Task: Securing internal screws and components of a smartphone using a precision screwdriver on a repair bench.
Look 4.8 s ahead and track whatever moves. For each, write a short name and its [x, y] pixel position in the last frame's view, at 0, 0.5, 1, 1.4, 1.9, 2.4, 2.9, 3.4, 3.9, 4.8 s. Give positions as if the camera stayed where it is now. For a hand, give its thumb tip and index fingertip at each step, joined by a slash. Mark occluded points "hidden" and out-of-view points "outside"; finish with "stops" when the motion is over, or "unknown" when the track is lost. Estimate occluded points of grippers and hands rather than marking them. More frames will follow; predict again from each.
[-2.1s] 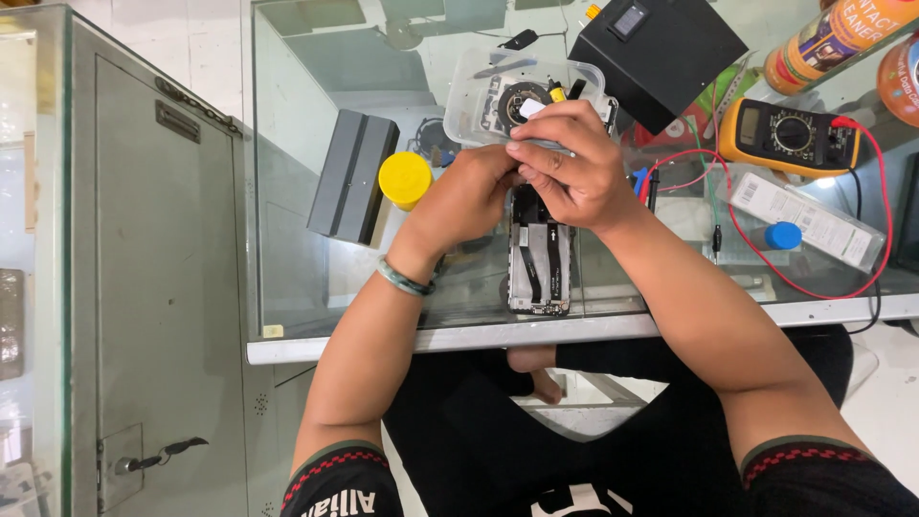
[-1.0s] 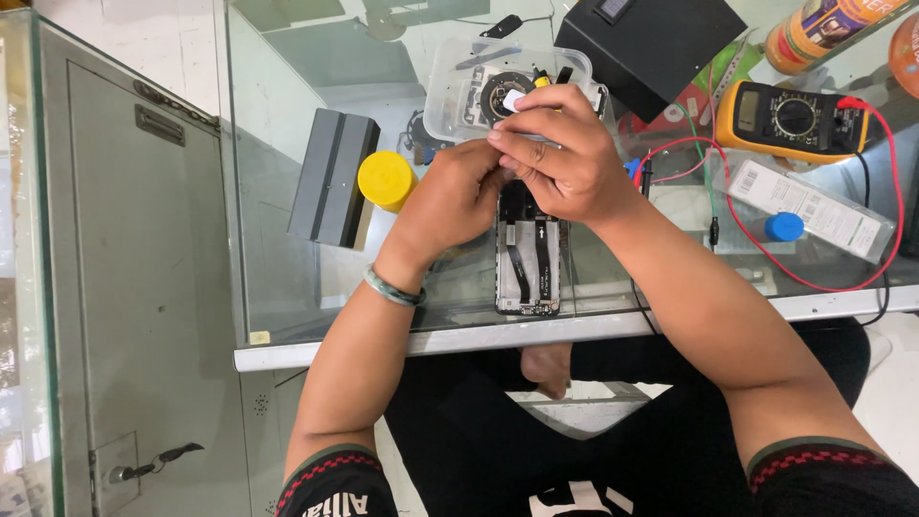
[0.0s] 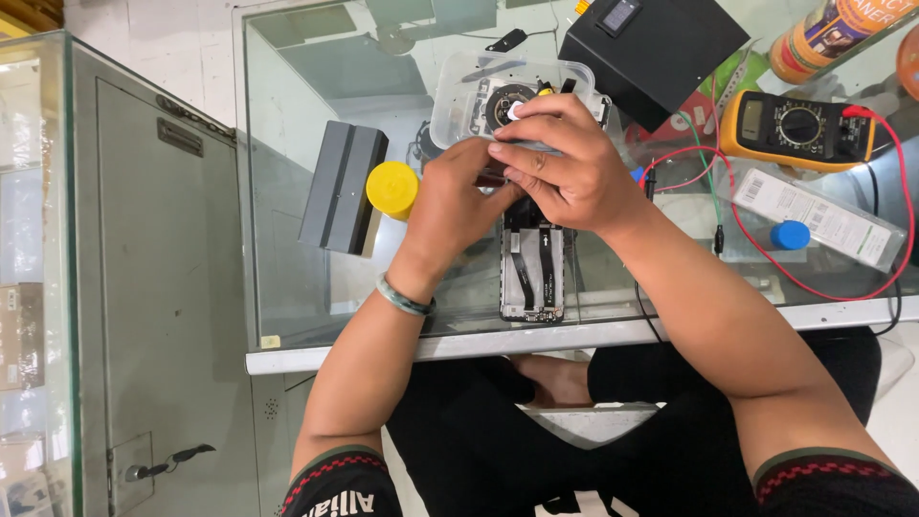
black precision screwdriver with yellow cap: hidden hidden hidden hidden hidden hidden hidden [539, 146] [556, 156] [612, 113]
left hand: [520, 173]/[508, 166] [499, 176]/[501, 190] [523, 173]/[507, 174] [507, 180]/[502, 180] [523, 182]/[513, 164] [510, 181]/[510, 178] [516, 175]/[504, 175] [512, 181]/[520, 179] [352, 206]/[344, 189] [488, 155]/[487, 156]
right hand: [502, 165]/[488, 149] [498, 163]/[485, 152] [512, 156]/[498, 141] [507, 165]/[488, 150] [508, 163]/[494, 148] [505, 165]/[494, 153] [504, 163]/[488, 150] [510, 160]/[504, 148] [590, 120]/[570, 113] [677, 81]/[652, 83]

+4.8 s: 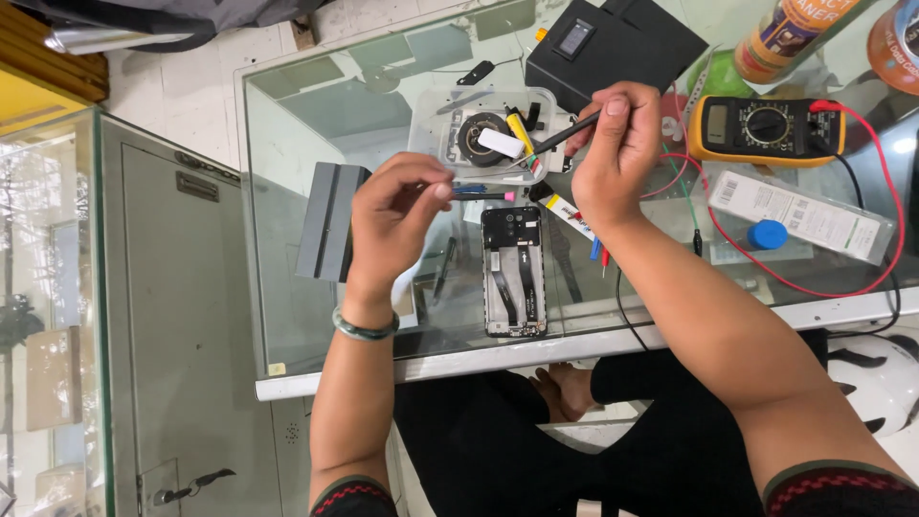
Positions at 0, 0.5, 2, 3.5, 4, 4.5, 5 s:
black precision screwdriver with yellow cap: [566, 135] [587, 129] [558, 151] [525, 166] [539, 157] [547, 149] [560, 141]
left hand: [447, 184]/[448, 185] [498, 166]/[501, 163] [486, 162]/[493, 157] [519, 193]/[520, 163] [512, 213]/[525, 203] [524, 207]/[526, 201] [523, 186]/[533, 194]
right hand: [619, 101]/[601, 104] [655, 111]/[637, 101] [594, 153]/[604, 134] [523, 167]/[520, 151] [540, 154]/[542, 141] [552, 141]/[550, 127] [565, 122]/[568, 110]

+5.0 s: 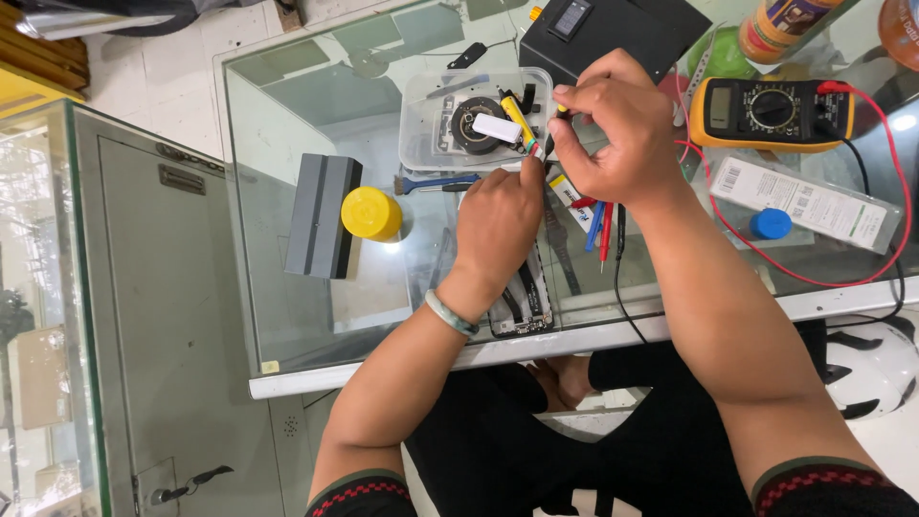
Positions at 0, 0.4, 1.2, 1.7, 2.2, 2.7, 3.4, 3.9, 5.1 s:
black precision screwdriver with yellow cap: [554, 134] [607, 86] [596, 90] [539, 90] [520, 108] [503, 124] [495, 162] [478, 174] [485, 175]
left hand: [517, 179]/[527, 187] [523, 194]/[521, 190] [538, 194]/[544, 196] [453, 152]/[449, 137] [483, 158]/[476, 141] [488, 155]/[472, 140] [428, 145]/[425, 127] [424, 148]/[419, 130] [433, 151]/[410, 113]
right hand: [559, 113]/[562, 100] [631, 65]/[660, 31] [620, 69]/[648, 37] [575, 95]/[586, 98] [508, 153]/[502, 144] [505, 152]/[495, 153] [518, 182]/[500, 147] [509, 192]/[485, 165] [510, 186]/[489, 160]

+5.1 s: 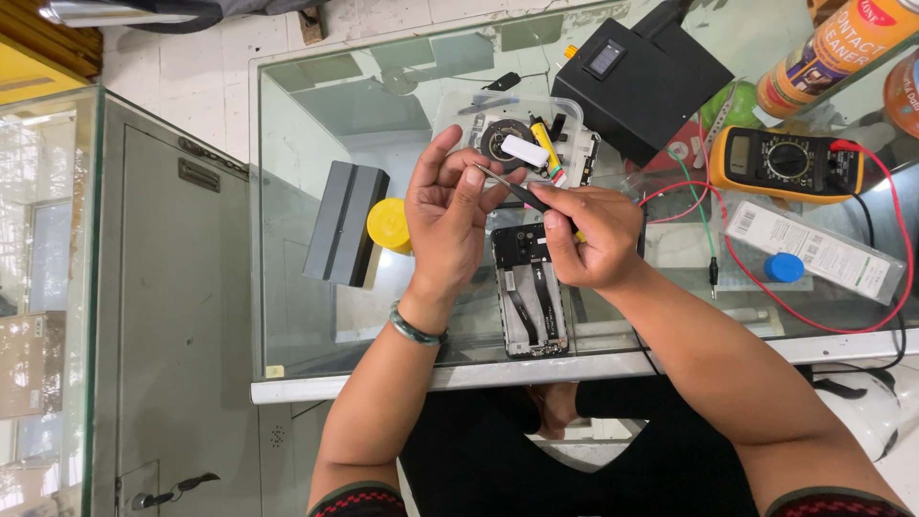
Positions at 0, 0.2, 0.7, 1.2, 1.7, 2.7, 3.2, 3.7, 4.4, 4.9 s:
black precision screwdriver with yellow cap: [527, 197] [535, 198] [577, 174] [576, 189] [563, 191] [560, 193] [557, 195] [547, 190] [572, 205] hidden
left hand: [474, 169]/[454, 131] [483, 174]/[459, 132] [450, 168]/[432, 144] [537, 211]/[548, 189] [542, 218]/[549, 197] [542, 214]/[547, 196] [540, 215]/[544, 197] [544, 216]/[547, 195] [552, 214]/[541, 199] [544, 232]/[539, 226]
right hand: [551, 209]/[532, 182] [557, 208]/[540, 180] [597, 169]/[591, 172] [553, 174]/[563, 189] [536, 186]/[557, 199] [533, 187]/[551, 201] [531, 192]/[551, 203] [522, 200]/[547, 188] [530, 192]/[526, 184] [520, 208]/[519, 204]

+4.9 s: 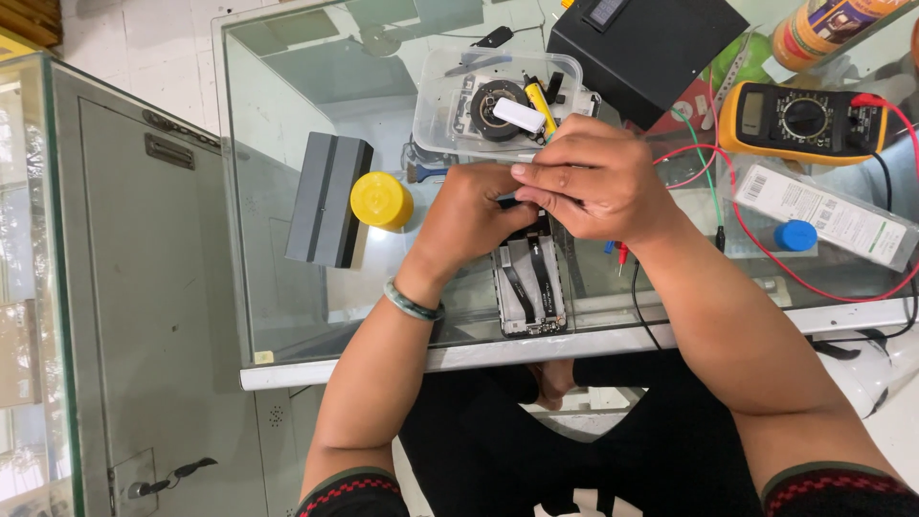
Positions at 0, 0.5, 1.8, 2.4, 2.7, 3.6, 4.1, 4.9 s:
left hand: [538, 205]/[533, 199] [541, 187]/[534, 184] [544, 190]/[536, 164] [520, 185]/[535, 193] [553, 193]/[547, 176] [544, 184]/[529, 184] [522, 186]/[527, 202] [543, 239]/[550, 186]
right hand: [512, 181]/[510, 177] [518, 176]/[522, 167] [530, 179]/[500, 151] [527, 177]/[492, 162] [523, 168]/[516, 157] [518, 176]/[506, 164] [507, 176]/[496, 167] [553, 171]/[540, 152]

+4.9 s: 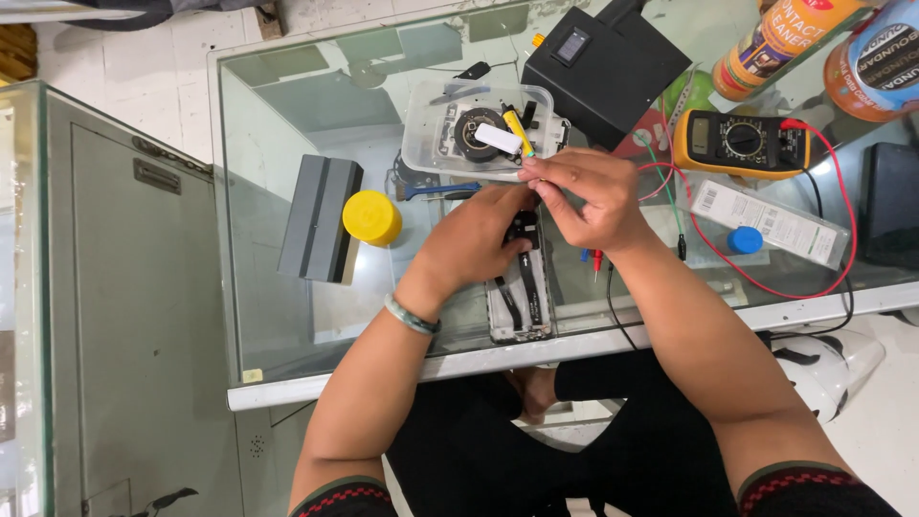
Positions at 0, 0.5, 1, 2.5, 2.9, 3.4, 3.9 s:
black precision screwdriver with yellow cap: hidden hidden hidden hidden [630, 156] [545, 217] [539, 206]
left hand: [526, 248]/[531, 199] [535, 215]/[519, 200] [519, 208]/[522, 208] [514, 201]/[525, 209] [459, 200]/[501, 194] [447, 171]/[484, 173] [482, 188]/[514, 208]
right hand: [534, 181]/[522, 165] [523, 190]/[512, 182] [526, 194]/[511, 180] [522, 192]/[508, 179] [676, 104]/[656, 92] [529, 239]/[521, 203] [518, 238]/[518, 200]

